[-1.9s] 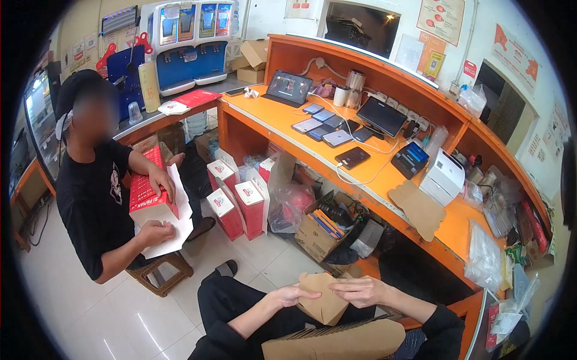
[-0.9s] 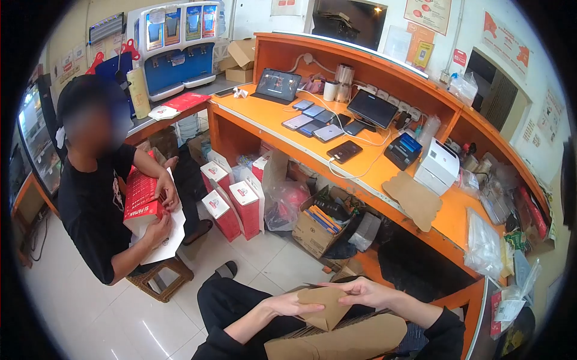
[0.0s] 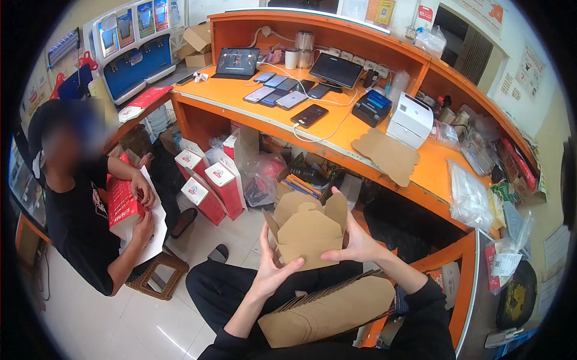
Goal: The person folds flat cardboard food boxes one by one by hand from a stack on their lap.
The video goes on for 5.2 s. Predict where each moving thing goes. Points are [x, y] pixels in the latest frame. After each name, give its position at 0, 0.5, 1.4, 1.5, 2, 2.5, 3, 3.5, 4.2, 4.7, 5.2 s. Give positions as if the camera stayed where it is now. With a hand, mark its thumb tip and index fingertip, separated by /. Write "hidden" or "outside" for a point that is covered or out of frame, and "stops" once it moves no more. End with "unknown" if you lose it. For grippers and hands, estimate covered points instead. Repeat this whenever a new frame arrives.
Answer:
brown cardboard food box: [308, 234] [403, 231] hidden hidden hidden hidden hidden hidden hidden hidden hidden
brown cardboard food box: [386, 156] [386, 156] [386, 156] [386, 156] [386, 156] [386, 156] [386, 156] [386, 156] [386, 154] [385, 150] [320, 155]
stack of brown cardboard boxes: [328, 312] [351, 293] [340, 309] [340, 309] [334, 316] [331, 319] [331, 320] [332, 320] [327, 311] [326, 314] [327, 325]
left hand: [306, 261]/[267, 220] [373, 290]/[401, 250] [360, 332]/[358, 287] [360, 331]/[357, 287] [368, 336]/[364, 294] [369, 339]/[369, 296] [373, 315]/[375, 297] [373, 313]/[382, 298] [377, 315]/[383, 291] [374, 310]/[379, 288] [325, 275]/[318, 245]
right hand: [322, 256]/[334, 191] [388, 274]/[385, 250] [390, 303]/[385, 293] [389, 303]/[385, 293] [377, 315]/[373, 305] [368, 318]/[364, 309] [367, 312]/[363, 303] [374, 314]/[368, 307] [375, 174]/[378, 162] [382, 166]/[381, 163] [348, 186]/[345, 179]

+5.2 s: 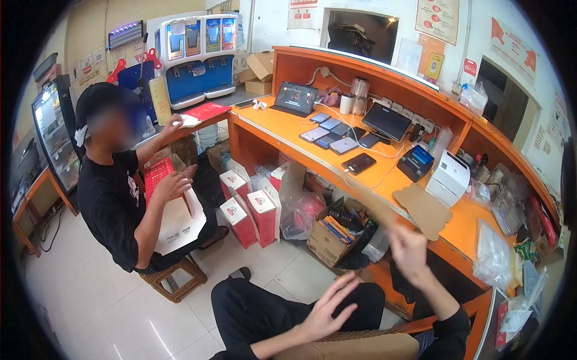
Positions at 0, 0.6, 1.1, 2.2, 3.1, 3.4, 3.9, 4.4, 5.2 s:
brown cardboard food box: [371, 203] [335, 309] [334, 299] [335, 318] [327, 304] [327, 306] [307, 267] [323, 299] [308, 268]
left hand: [356, 308]/[356, 280] [334, 295]/[334, 284] [338, 296]/[342, 286] [328, 292]/[326, 290] [331, 294]/[331, 267] [323, 289]/[323, 280] [267, 257]/[264, 246] [325, 288]/[322, 272] [290, 283]/[274, 265]
right hand: [391, 233]/[389, 227] [334, 289]/[336, 284] [341, 299]/[338, 291] [331, 287]/[340, 274] [327, 291]/[327, 287] [329, 284]/[342, 274] [334, 285]/[331, 284] [327, 286]/[328, 278] [334, 264]/[342, 227]

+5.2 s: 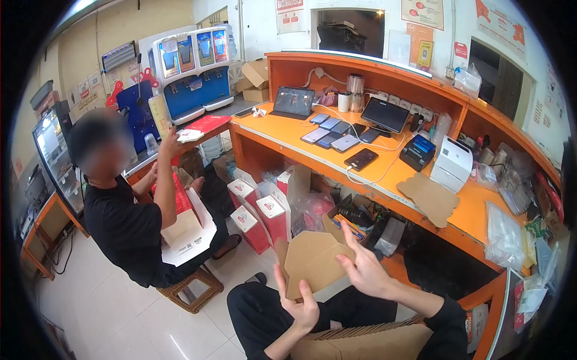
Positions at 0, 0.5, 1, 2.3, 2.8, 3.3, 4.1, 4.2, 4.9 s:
brown cardboard food box: [313, 262] [324, 287] [327, 303] [316, 278] [310, 278] [299, 274] [307, 286] [312, 289] [313, 291]
left hand: [300, 279]/[283, 263] [317, 285]/[320, 268] [322, 301]/[325, 290] [289, 280]/[303, 270] [292, 318]/[298, 288] [308, 302]/[313, 290] [330, 326]/[325, 305] [334, 324]/[337, 312] [265, 301]/[308, 282]
right hand: [340, 257]/[345, 221] [341, 278]/[321, 265] [353, 302]/[333, 296] [331, 322]/[311, 308] [336, 313]/[344, 300] [337, 291]/[350, 290] [338, 304]/[328, 260] [338, 293]/[329, 255] [338, 311]/[341, 302]

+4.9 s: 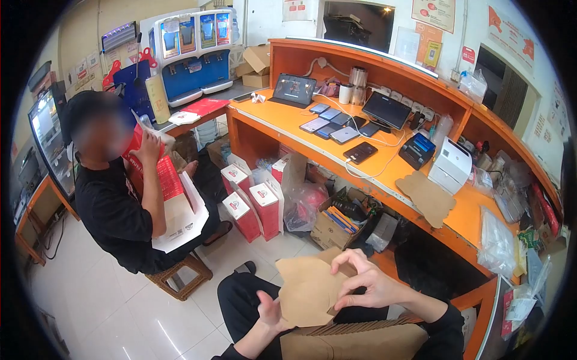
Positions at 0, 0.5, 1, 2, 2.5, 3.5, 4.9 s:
brown cardboard food box: [311, 288] [294, 272] [299, 285] [316, 306] [320, 315] [318, 312] [334, 278]
left hand: [260, 297]/[305, 277] [295, 293]/[297, 283] [295, 303]/[308, 290] [288, 313]/[308, 295] [312, 314]/[317, 303] [312, 311]/[321, 299] [307, 284]/[289, 246]
right hand: [337, 310]/[341, 301] [328, 293]/[336, 294] [327, 306]/[334, 294] [336, 290]/[323, 284] [344, 308]/[328, 309] [346, 306]/[335, 306] [347, 297]/[345, 241]

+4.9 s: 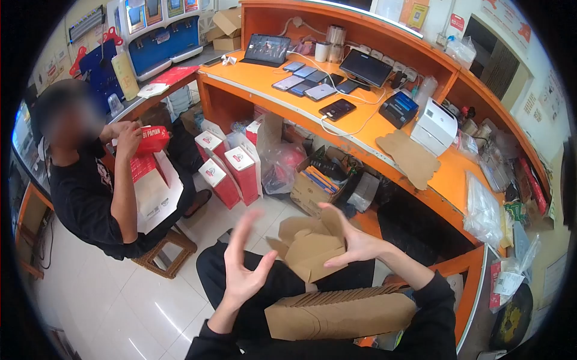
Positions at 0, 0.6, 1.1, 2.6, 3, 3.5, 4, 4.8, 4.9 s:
brown cardboard food box: [311, 247] [451, 257] [431, 301] hidden hidden hidden hidden hidden hidden
brown cardboard food box: [408, 158] [408, 158] [408, 158] [408, 158] [408, 154] [406, 150] [305, 209] [311, 229] [306, 226]
stack of brown cardboard boxes: [341, 315] [377, 304] [347, 313] [341, 305] [341, 295] [339, 298] [334, 305] stops
left hand: [281, 256]/[257, 215] [402, 292]/[441, 259] [379, 330]/[397, 293] [375, 321]/[388, 281] [380, 321]/[384, 283] [379, 319]/[380, 277] [341, 230]/[336, 189] [306, 221]/[311, 210] [273, 213]/[281, 211]
right hand: [326, 268]/[321, 205] [422, 282]/[428, 256] [411, 303]/[418, 286] [418, 258]/[407, 257] [403, 176]/[404, 166] [420, 151]/[421, 147] [350, 228]/[347, 224] [332, 228]/[334, 197] [326, 233]/[348, 186]

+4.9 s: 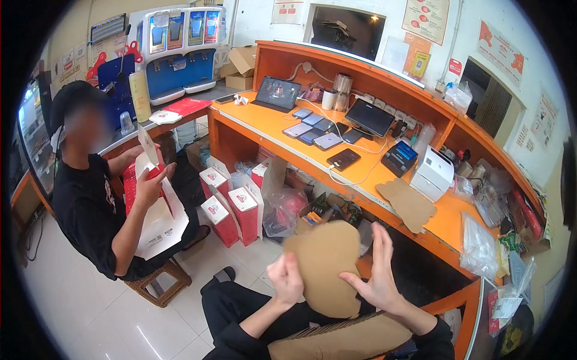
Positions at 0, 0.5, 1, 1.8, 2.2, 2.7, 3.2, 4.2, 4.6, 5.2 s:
brown cardboard food box: [326, 267] [305, 263] [319, 291] [308, 238] [315, 251] [331, 291] [330, 279] [331, 281] [315, 253] [323, 275]
left hand: [294, 255]/[300, 254] [336, 272]/[336, 241] [329, 283]/[329, 274] [289, 243]/[272, 224] [333, 278]/[332, 243] [330, 276]/[333, 263] [331, 278]/[340, 259] [338, 279]/[326, 240] [334, 272]/[322, 233] [312, 258]/[309, 255]
right hand: [343, 273]/[364, 232] [337, 271]/[338, 273] [330, 277]/[334, 271] [338, 257]/[334, 258] [332, 276]/[343, 275] [337, 270]/[335, 263] [338, 282]/[327, 277] [329, 266]/[333, 265] [337, 256]/[332, 261] [338, 245]/[351, 239]

